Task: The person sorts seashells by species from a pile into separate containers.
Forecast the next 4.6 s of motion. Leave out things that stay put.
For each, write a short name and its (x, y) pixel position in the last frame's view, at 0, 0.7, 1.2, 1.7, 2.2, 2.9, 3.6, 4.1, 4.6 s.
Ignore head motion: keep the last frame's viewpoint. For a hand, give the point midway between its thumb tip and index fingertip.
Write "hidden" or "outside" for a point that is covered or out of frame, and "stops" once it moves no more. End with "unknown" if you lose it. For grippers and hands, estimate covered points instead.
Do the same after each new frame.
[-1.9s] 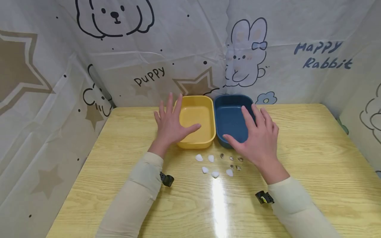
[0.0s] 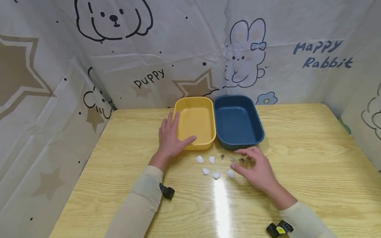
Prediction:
white seashell: (230, 174) (230, 174) (230, 174) (230, 172) (230, 174) (230, 172) (229, 167) (226, 159) (221, 147)
right hand: (232, 157) (229, 168) (229, 172) (228, 173) (229, 173) (229, 172) (227, 166) (225, 159) (220, 148)

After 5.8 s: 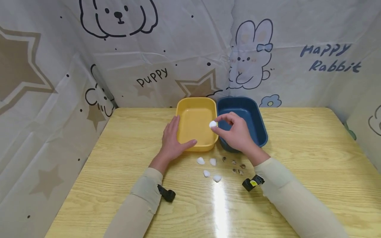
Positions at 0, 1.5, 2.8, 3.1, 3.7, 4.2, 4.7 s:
white seashell: (213, 124) (207, 116) (207, 130) stops
right hand: (213, 125) (207, 116) (206, 115) (208, 119) (207, 131) (208, 142) (210, 152)

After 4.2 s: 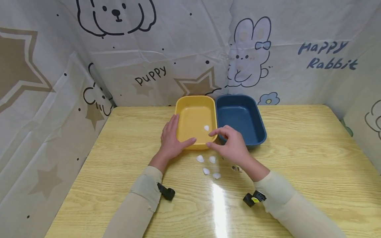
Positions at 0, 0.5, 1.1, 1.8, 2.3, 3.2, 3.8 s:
right hand: (208, 140) (209, 150) (211, 158) (212, 158) (212, 162) stops

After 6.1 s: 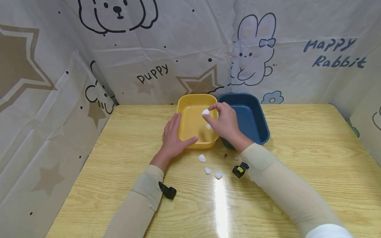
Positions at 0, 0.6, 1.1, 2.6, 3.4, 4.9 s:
white seashell: (206, 112) (206, 109) (207, 110) (204, 123) stops
right hand: (206, 113) (206, 110) (206, 111) (208, 114) (206, 136) (201, 156)

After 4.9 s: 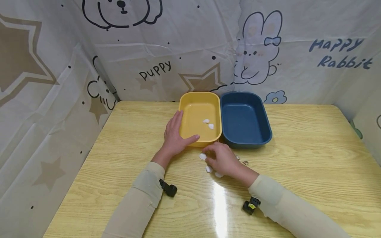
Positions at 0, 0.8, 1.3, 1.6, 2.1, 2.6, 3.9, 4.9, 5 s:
white seashell: (203, 157) (204, 158) (204, 159) (204, 159) (204, 157) (206, 150) (201, 113) (200, 125) (200, 127)
right hand: (203, 155) (203, 158) (203, 158) (203, 159) (203, 157) (205, 149) (201, 114) stops

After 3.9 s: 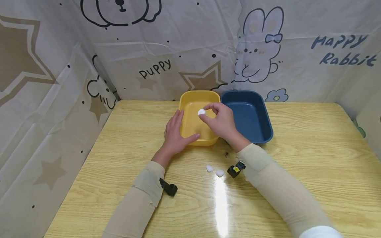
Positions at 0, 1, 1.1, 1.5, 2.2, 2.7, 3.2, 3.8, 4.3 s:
white seashell: (201, 112) (200, 125) stops
right hand: (201, 113) (200, 113) (200, 113) (201, 110) (205, 121) (207, 131) (205, 146) (205, 161) (207, 167)

